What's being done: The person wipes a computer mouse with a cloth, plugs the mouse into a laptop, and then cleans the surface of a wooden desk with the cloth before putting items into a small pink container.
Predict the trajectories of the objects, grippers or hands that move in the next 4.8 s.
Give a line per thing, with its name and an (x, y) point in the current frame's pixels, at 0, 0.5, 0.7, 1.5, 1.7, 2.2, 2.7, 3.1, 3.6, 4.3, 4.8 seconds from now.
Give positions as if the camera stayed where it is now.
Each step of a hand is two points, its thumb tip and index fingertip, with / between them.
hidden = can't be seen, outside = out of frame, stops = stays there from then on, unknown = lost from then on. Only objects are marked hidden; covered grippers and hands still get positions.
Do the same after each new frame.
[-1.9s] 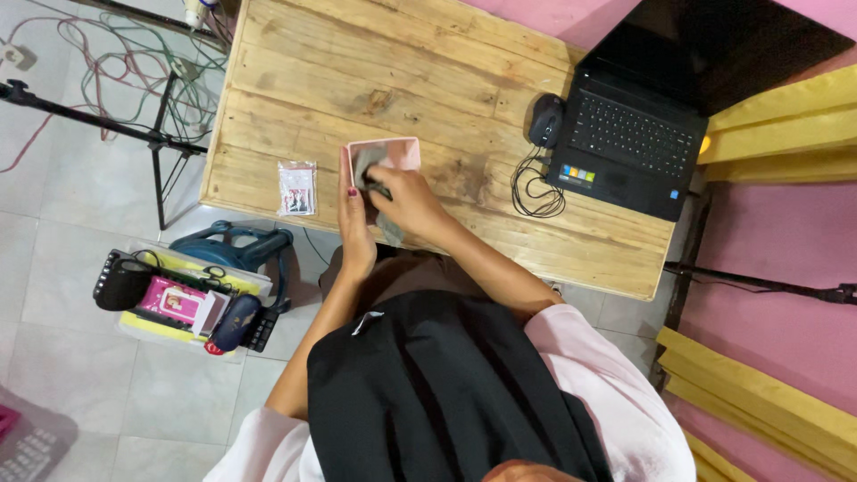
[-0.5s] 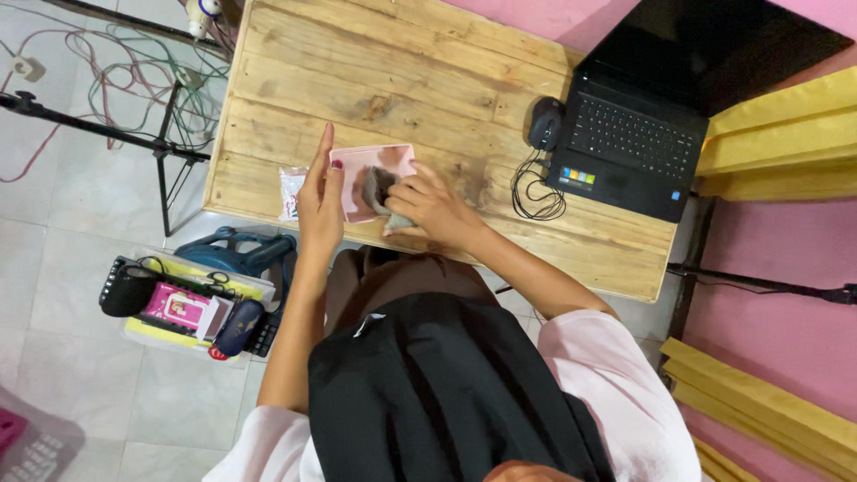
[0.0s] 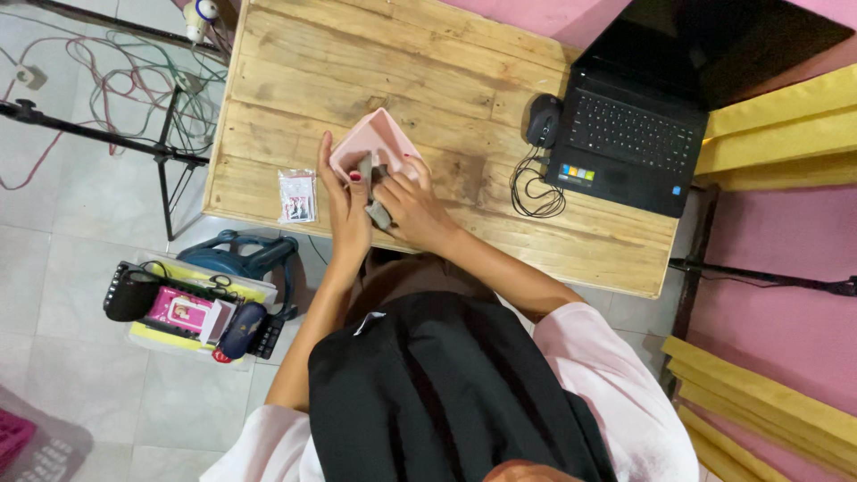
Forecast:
small pink plastic container: (376, 155) (384, 174) (360, 171) (376, 172) (380, 168) (382, 171) (377, 211) (357, 175) (404, 142) (500, 64) (523, 45)
gray cleaning cloth: (374, 190) (379, 172) (371, 186) (373, 162) (376, 161) (379, 195) (397, 240) (438, 200) (443, 199) (451, 196) (451, 196)
left hand: (358, 170)/(329, 136) (366, 176)/(343, 135) (341, 168)/(313, 130) (355, 175)/(332, 136) (364, 170)/(345, 138) (361, 175)/(347, 143) (364, 209)/(355, 182) (349, 186)/(326, 166) (411, 153)/(386, 137) (502, 76)/(495, 50) (521, 57)/(516, 16)
right hand: (383, 215)/(378, 190) (388, 182)/(377, 158) (378, 211)/(374, 201) (366, 192)/(353, 163) (377, 190)/(377, 158) (370, 223)/(372, 209) (389, 252)/(397, 234) (446, 189)/(453, 191) (451, 178)/(463, 149) (538, 74)/(559, 62) (554, 48)/(590, 43)

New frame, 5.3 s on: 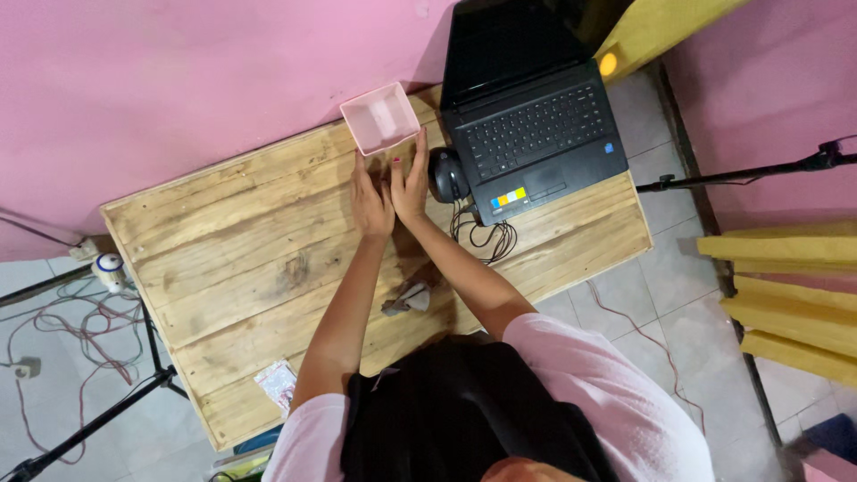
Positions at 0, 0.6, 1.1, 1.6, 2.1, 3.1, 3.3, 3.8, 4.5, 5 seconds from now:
gray cleaning cloth: (408, 299) (408, 299) (408, 299) (408, 299) (408, 299) (302, 336) (310, 347) (313, 337) (323, 323) (363, 333)
clear plastic packet of photos: (279, 384) (279, 384) (279, 384) (279, 384) (264, 378) (276, 329) (286, 331) (284, 348) (286, 353) (320, 360)
left hand: (383, 180)/(356, 150) (377, 178)/(349, 151) (352, 259)/(332, 234) (300, 400)/(294, 384) (260, 433)/(226, 447) (264, 405)/(273, 383) (278, 412)/(288, 388) (271, 439)/(275, 410) (283, 431)/(294, 405) (285, 415)/(292, 395)
right hand: (397, 158)/(426, 130) (389, 160)/(419, 131) (387, 174)/(406, 144) (329, 269)/(321, 244) (283, 426)/(255, 419) (308, 411)/(288, 408) (304, 427)/(282, 427) (296, 432)/(283, 425) (293, 415)/(289, 404) (330, 382)/(319, 376)

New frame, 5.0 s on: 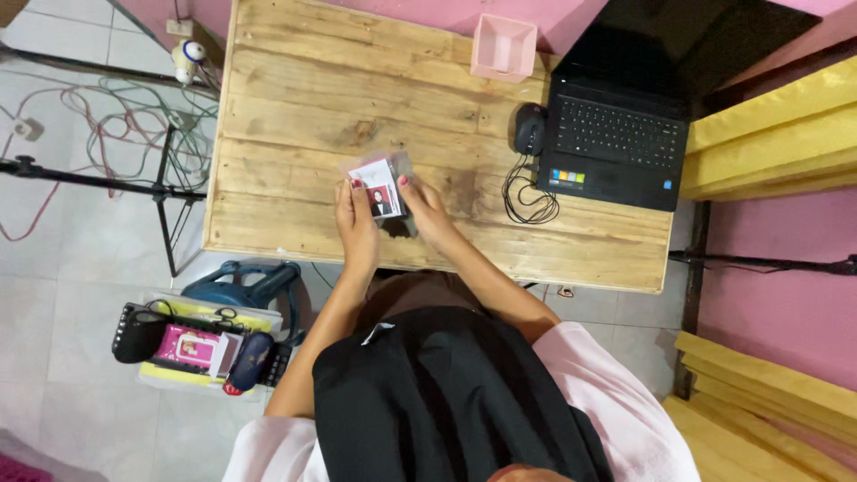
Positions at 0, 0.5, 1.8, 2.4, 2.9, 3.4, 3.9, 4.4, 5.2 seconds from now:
gray cleaning cloth: (399, 214) (422, 204) (471, 188) stops
clear plastic packet of photos: (378, 186) (413, 166) (551, 0) (529, 16) outside outside (469, 192) stops
left hand: (355, 178)/(366, 170) (404, 157)/(409, 148) (535, 45)/(541, 2) (523, 51)/(526, 12) (517, 54)/(525, 25) (521, 62)/(522, 6) (468, 140)/(453, 87) (364, 208)/(330, 179) (289, 363)/(238, 359)
right hand: (401, 180)/(389, 177) (425, 179)/(419, 177) (556, 16)/(561, 16) (546, 20)/(542, 25) (541, 16)/(531, 0) (549, 14)/outside (473, 117)/(491, 83) (362, 205)/(361, 168) (272, 373)/(243, 350)

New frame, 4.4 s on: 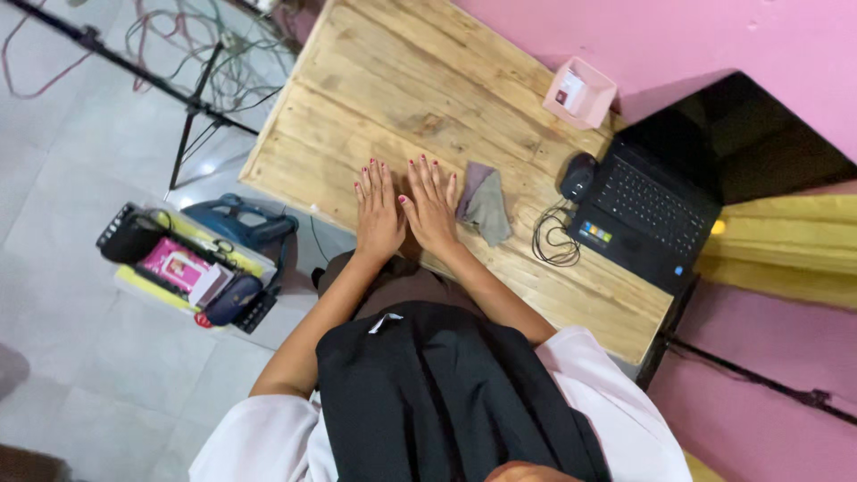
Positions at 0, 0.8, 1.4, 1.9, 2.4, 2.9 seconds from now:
left hand: (402, 200)/(381, 163) (276, 332)/(225, 315) (270, 401)/(222, 400) (239, 383)/(203, 385) (214, 346)/(205, 340) (219, 341)/(214, 339)
right hand: (402, 197)/(413, 162) (259, 338)/(236, 307) (255, 400)/(235, 381) (230, 370)/(215, 353) (223, 321)/(220, 321) (232, 319)/(228, 321)

